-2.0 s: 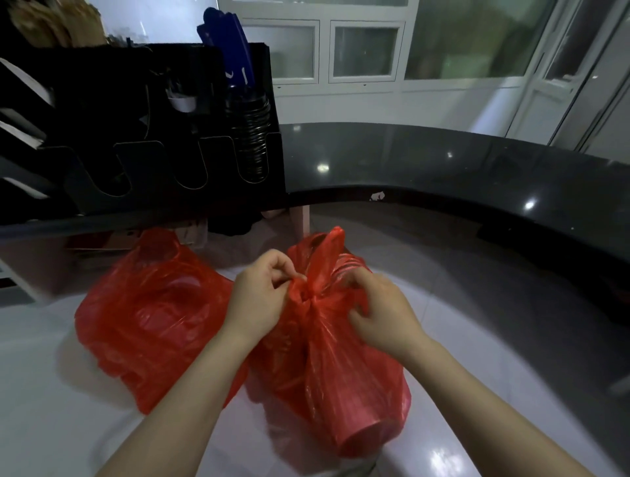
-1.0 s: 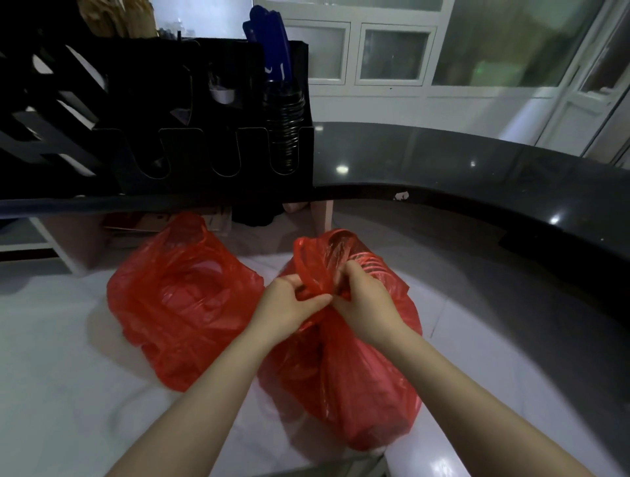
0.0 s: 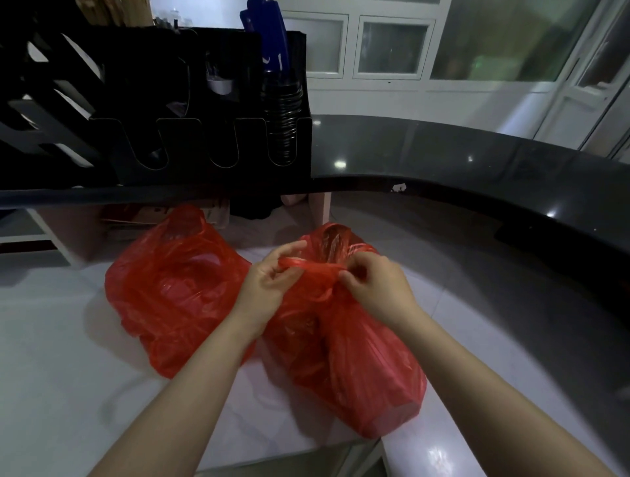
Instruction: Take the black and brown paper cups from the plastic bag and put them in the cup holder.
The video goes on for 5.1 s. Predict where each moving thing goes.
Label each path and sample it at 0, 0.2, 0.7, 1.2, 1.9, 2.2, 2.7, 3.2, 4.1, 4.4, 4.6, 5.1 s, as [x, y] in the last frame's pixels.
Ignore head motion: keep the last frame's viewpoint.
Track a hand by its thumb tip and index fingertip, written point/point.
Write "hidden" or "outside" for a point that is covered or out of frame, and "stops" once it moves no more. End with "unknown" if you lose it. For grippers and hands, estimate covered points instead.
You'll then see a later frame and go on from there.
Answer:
red plastic bag of cups: [346, 331] [347, 332] [346, 333] [348, 334] [348, 332] [347, 333] [351, 333] [355, 333] [353, 336] [357, 332] [358, 326] [349, 325]
left hand: [307, 266]/[313, 251] [300, 282]/[306, 286] [317, 282]/[313, 267] [326, 286]/[330, 290] [331, 298]/[338, 286] [337, 287]/[335, 280] [339, 283]/[338, 279] [334, 275]/[334, 274] [333, 307]/[326, 297] [298, 308]/[296, 309] [271, 267]/[274, 269] [348, 290]/[346, 285]
right hand: [339, 271]/[343, 275] [374, 269]/[367, 262] [347, 275]/[363, 273] [336, 301]/[343, 281] [340, 296]/[344, 290] [343, 294]/[341, 289] [342, 292]/[342, 289] [347, 303]/[360, 306] [360, 313]/[352, 300] [419, 298]/[408, 298] [440, 278]/[430, 281] [384, 301]/[380, 293]

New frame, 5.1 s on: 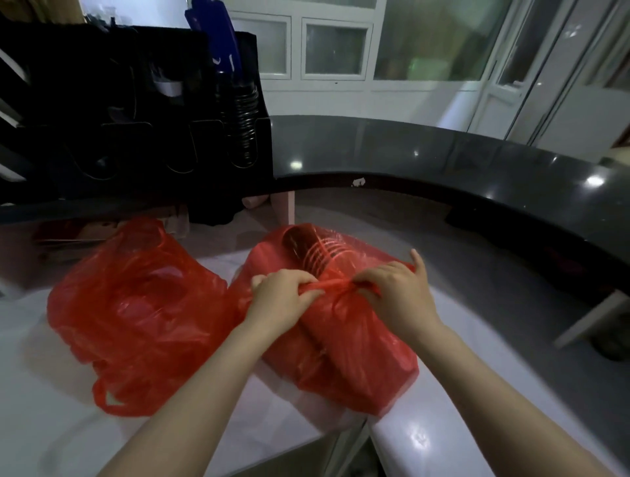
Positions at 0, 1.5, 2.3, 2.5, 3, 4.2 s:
red plastic bag of cups: [328, 317] [293, 334] [310, 338] [316, 325] [318, 314] [331, 314]
stack of black paper cups: [310, 248] [310, 248] [310, 248] [310, 248] [310, 248] [293, 265]
left hand: [323, 283]/[320, 278] [179, 252]/[197, 263] [228, 299]/[256, 307] [259, 324]/[266, 302] [263, 292]/[274, 230] [259, 247]/[262, 230]
right hand: [357, 289]/[353, 282] [329, 340]/[349, 361] [362, 362]/[346, 336] [374, 401]/[382, 332] [383, 373]/[372, 309] [324, 280]/[328, 274]

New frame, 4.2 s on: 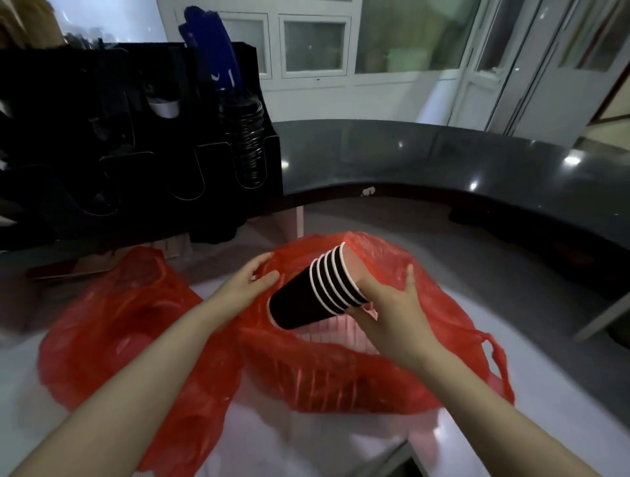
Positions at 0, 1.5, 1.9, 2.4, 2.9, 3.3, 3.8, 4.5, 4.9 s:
red plastic bag of cups: [359, 334] [373, 377] [373, 377] [373, 377] [373, 377] hidden hidden hidden hidden
stack of black paper cups: [317, 288] [266, 316] [229, 303] [11, 322] outside hidden hidden hidden hidden
stack of brown ribbed paper cups: [335, 388] [343, 403] [353, 372] [171, 339] outside hidden hidden hidden hidden
left hand: [280, 272]/[278, 252] [231, 357]/[230, 324] [191, 353]/[198, 321] outside unknown
right hand: [354, 303]/[358, 298] [360, 437]/[364, 371] [357, 432]/[391, 371] [191, 408]/[210, 333] outside unknown

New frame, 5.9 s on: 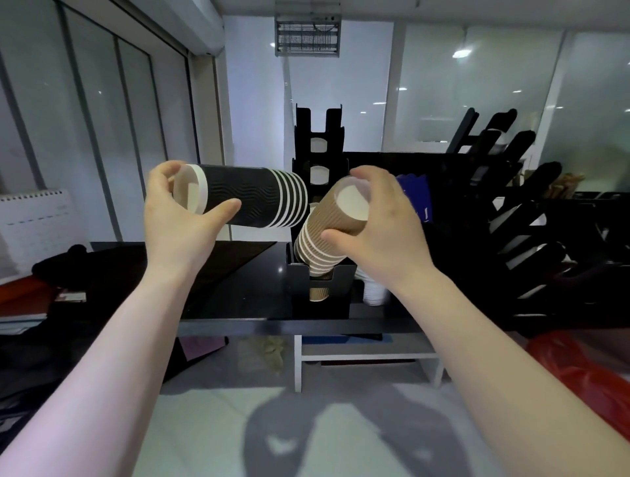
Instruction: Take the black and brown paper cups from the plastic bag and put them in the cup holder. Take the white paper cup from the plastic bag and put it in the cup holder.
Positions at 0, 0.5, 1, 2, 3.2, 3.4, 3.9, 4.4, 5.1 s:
stack of black paper cups: [243, 196] [242, 192] [268, 157] [320, 180] [319, 201] stops
stack of brown ribbed paper cups: [333, 224] [321, 253] [326, 264] stops
left hand: [235, 196]/[184, 162] [235, 195]/[185, 159] [265, 154]/[218, 103] [328, 161]/[323, 122] [369, 216]/[348, 177] [413, 269]/[399, 219] outside/[563, 423] outside outside
right hand: [323, 234]/[349, 173] [328, 262]/[313, 211] [337, 251]/[354, 195] [395, 234]/[407, 189] [432, 279]/[434, 227] [453, 316]/[452, 259] outside/[626, 438] outside outside

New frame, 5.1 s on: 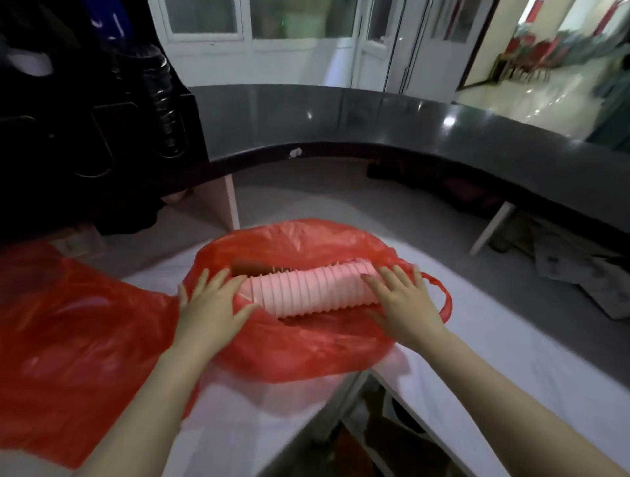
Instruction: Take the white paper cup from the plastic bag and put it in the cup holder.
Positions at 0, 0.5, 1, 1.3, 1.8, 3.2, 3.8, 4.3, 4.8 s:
red plastic bag of cups: [305, 300] [304, 286] [300, 282] [305, 281] [326, 280] [326, 280] [326, 280] [326, 280] hidden
long stack of white paper cups: [310, 290] [309, 287] [299, 285] [286, 281] [288, 234] [273, 224] outside hidden hidden
left hand: [255, 302]/[243, 269] [246, 320]/[229, 266] [215, 324]/[216, 284] [221, 326]/[218, 281] [283, 236]/[257, 216] [198, 195]/[174, 196] unknown
right hand: [371, 310]/[365, 275] [341, 304]/[323, 265] [313, 297]/[293, 257] [328, 295]/[310, 249] [326, 266]/[323, 219] [390, 253]/[377, 250] [205, 244]/[175, 226] outside unknown

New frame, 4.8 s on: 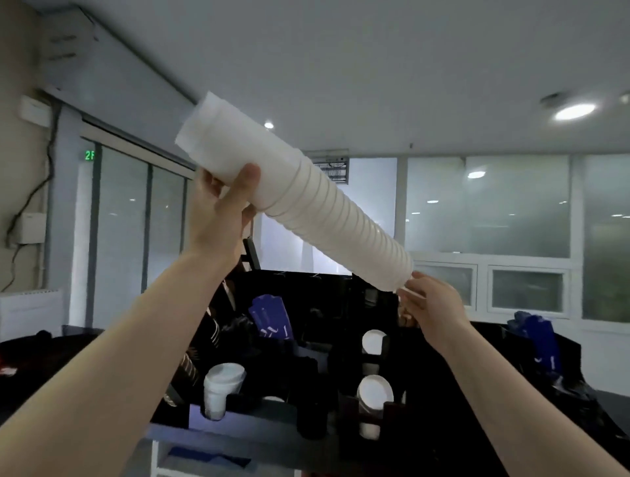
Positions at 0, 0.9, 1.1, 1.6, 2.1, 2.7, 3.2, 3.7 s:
long stack of white paper cups: [300, 197] [358, 235] [370, 235] [379, 230] [360, 227] [374, 228] [390, 221] [377, 249]
left hand: [254, 166]/[235, 151] [364, 219]/[342, 201] [377, 215]/[354, 197] [387, 207]/[369, 190] [366, 206]/[350, 194] [384, 210]/[363, 191] [405, 190]/[384, 172] [386, 235]/[367, 215]
right hand: [407, 283]/[407, 274] [407, 295]/[399, 293] [412, 297]/[402, 293] [417, 295]/[404, 278] [365, 274]/[376, 248] [373, 274]/[386, 253] [379, 260]/[391, 239] [374, 293]/[385, 269]

